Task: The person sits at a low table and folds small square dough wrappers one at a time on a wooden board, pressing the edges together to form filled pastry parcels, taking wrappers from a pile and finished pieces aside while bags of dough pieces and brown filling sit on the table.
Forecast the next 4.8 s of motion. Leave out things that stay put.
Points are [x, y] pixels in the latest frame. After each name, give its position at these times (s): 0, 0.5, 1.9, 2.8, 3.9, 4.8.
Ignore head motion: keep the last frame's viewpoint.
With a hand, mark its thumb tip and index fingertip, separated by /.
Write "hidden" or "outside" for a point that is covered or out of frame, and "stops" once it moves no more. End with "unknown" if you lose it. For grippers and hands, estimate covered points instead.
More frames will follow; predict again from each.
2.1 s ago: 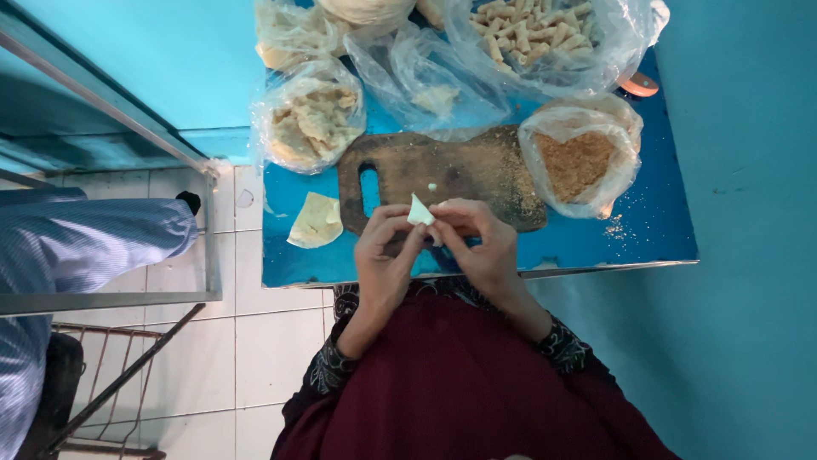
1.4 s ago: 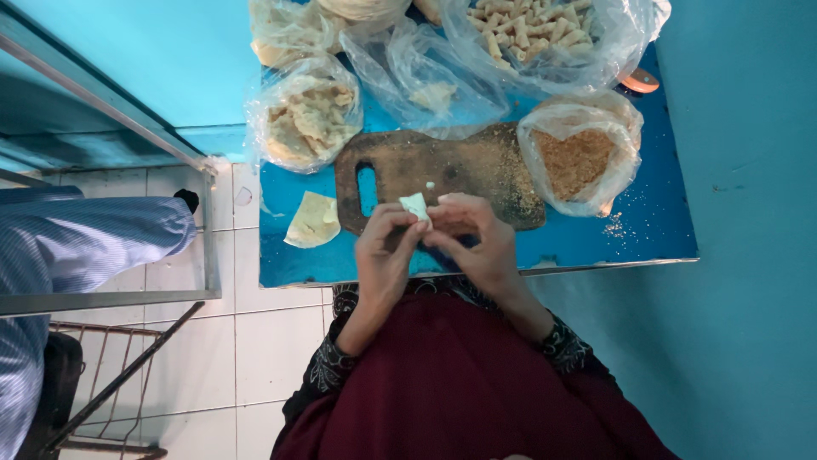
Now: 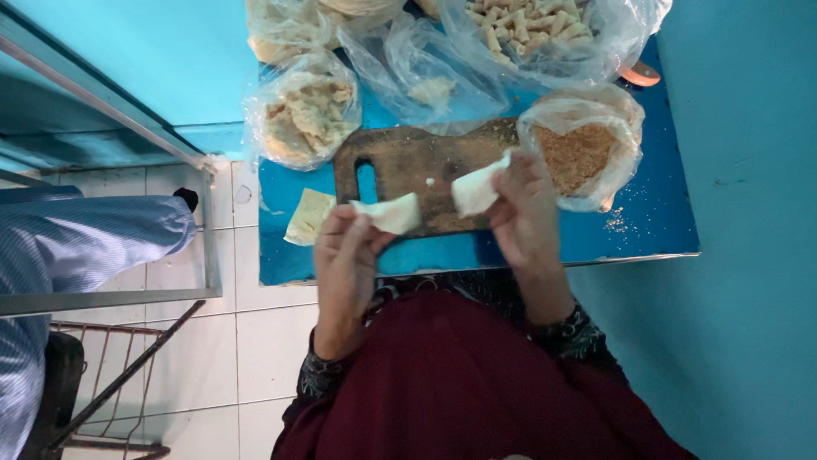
pale dough wrapper: [391, 213] [364, 203] [413, 210] stops
speckled dough wrapper: [479, 189] [419, 199] stops
left hand: [360, 217]/[359, 211] [354, 225]/[347, 220] [408, 230]/[410, 215] [418, 235]/[417, 201] [424, 235]/[424, 204] [434, 235]/[428, 209]
right hand: [496, 177]/[509, 155] [430, 222]/[437, 185] [436, 210]/[436, 180] [472, 193]/[450, 166] [383, 114]/[356, 87] [471, 172]/[430, 179]

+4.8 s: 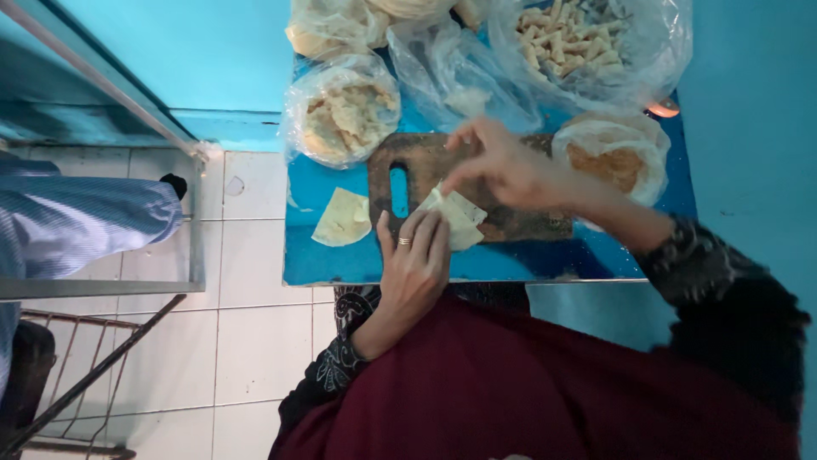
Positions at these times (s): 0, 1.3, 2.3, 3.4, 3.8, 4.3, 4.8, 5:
nearly empty clear plastic bag: [462, 80] [468, 72] [455, 111] [454, 47] [440, 40] [470, 70] stops
left hand: [444, 243]/[441, 218] [443, 243]/[440, 222] [411, 237]/[406, 231] [401, 230]/[391, 213] [395, 234]/[384, 218] [394, 232]/[382, 224] [396, 239]/[387, 235] [403, 238]/[392, 230]
right hand: [485, 184]/[446, 188] [427, 90]/[376, 85] [581, 193]/[573, 161] [435, 66]/[427, 55] [437, 77]/[396, 13] [585, 195]/[571, 153] [572, 205]/[573, 188] [574, 183]/[606, 166]

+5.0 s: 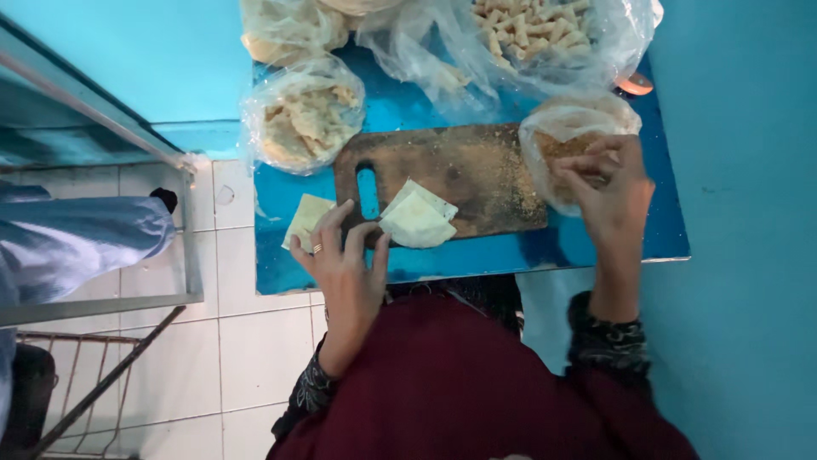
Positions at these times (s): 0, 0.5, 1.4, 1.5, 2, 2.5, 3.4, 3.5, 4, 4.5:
pale dough wrapper: [416, 221] [414, 220] [422, 215] [421, 216] [419, 216] [418, 211] [415, 207] [417, 205] [415, 202] [418, 197]
left hand: [387, 236]/[375, 229] [394, 235]/[386, 237] [411, 228]/[406, 220] [412, 229]/[406, 219] [403, 254]/[408, 229] [404, 241]/[407, 232] [410, 226]/[405, 219] [413, 218]/[406, 212] [411, 221]/[409, 216] [413, 208]/[406, 200]
right hand: [555, 167]/[586, 147] [422, 235]/[418, 220] [442, 233]/[440, 218] [436, 233]/[435, 218] [433, 231]/[439, 212] [429, 229]/[429, 218] [426, 217]/[433, 209] [426, 216]/[432, 205] [423, 212]/[428, 201] [427, 205]/[431, 194]

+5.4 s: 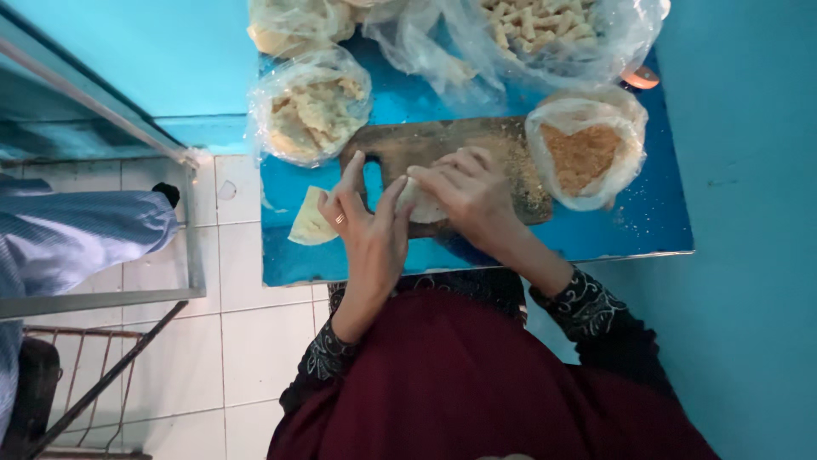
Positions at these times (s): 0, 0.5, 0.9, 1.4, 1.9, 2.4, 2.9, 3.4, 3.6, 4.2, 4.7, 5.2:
pale dough wrapper: [414, 183] [534, 50] hidden hidden hidden hidden hidden hidden hidden hidden hidden hidden
speckled dough wrapper: [424, 204] [424, 204] [424, 204] [424, 204] [418, 199] [428, 202] [421, 199] [422, 198] [422, 198] [421, 199] [423, 200] [419, 188]
left hand: [405, 204]/[402, 178] [400, 211]/[383, 185] [396, 208]/[391, 205] [391, 209]/[382, 206] [397, 211]/[392, 207] [409, 210]/[412, 188] [410, 212]/[407, 203] [406, 217]/[406, 202] [415, 209]/[405, 204] [398, 220]/[408, 205] [406, 220]/[413, 200] [415, 208]/[413, 199]
right hand: [423, 193]/[413, 171] [571, 51]/[587, 15] [554, 182]/[556, 171] [549, 162]/[571, 145] [435, 217]/[424, 195] [450, 209]/[453, 178] [428, 212]/[430, 195] [425, 216]/[428, 201] [430, 212]/[432, 199] [443, 210]/[440, 197] [439, 216]/[437, 200] [431, 210]/[429, 197]

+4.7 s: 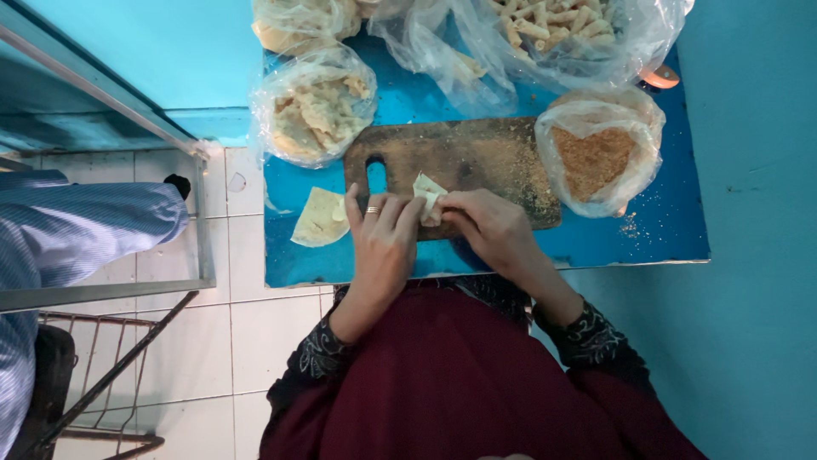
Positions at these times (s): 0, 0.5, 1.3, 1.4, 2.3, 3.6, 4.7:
speckled dough wrapper: [429, 201] [424, 188] [421, 184] [423, 184] [421, 181] [424, 176] [433, 198]
left hand: [412, 218]/[420, 198] [421, 206]/[419, 198] [415, 196]/[412, 187] [416, 197]/[416, 194] [416, 187]/[413, 177] [417, 178]/[409, 173] [418, 199]/[423, 184]
right hand: [446, 215]/[444, 200] [438, 209]/[436, 196] [432, 193]/[428, 173] [431, 192]/[429, 173] [435, 186]/[435, 177] [430, 178]/[436, 161] [440, 197]/[429, 164]

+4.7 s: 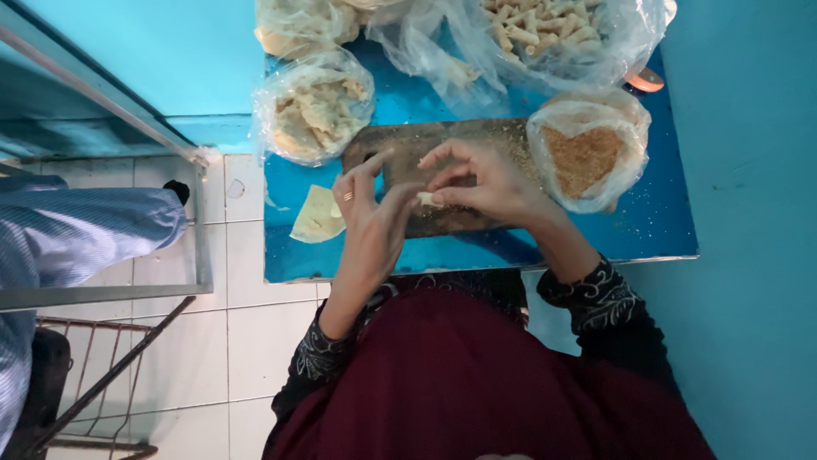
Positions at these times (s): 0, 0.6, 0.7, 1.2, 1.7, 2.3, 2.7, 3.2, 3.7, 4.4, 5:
speckled dough wrapper: [429, 199] [443, 216] [444, 219] hidden hidden hidden hidden hidden hidden hidden hidden
fan-shaped dough wrapper: [317, 215] [317, 215] [317, 215] [323, 216] [400, 210] [483, 183] [509, 175] [435, 211] [444, 203] [477, 153] [423, 191]
thin dough wrapper: [317, 215] [317, 215] [317, 215] [323, 216] [400, 210] [483, 183] [509, 175] [430, 210] [434, 203] [352, 218] [393, 221]
left hand: [414, 200]/[419, 185] [425, 213]/[422, 202] [419, 221]/[409, 197] [316, 216]/[304, 211] [387, 211]/[381, 194] [342, 208]/[331, 196] [345, 206]/[334, 196] [418, 212]/[421, 204] [408, 206]/[411, 200] [315, 201]/[335, 190] [388, 219]/[390, 200]
right hand: [436, 198]/[426, 167] [434, 221]/[423, 180] [443, 222]/[429, 182] [593, 85]/[620, 30] [422, 231]/[420, 152] [482, 179]/[485, 152] [506, 179]/[518, 151] [443, 201]/[445, 166] [453, 203]/[461, 157] [470, 177]/[484, 146] [414, 227]/[425, 198]

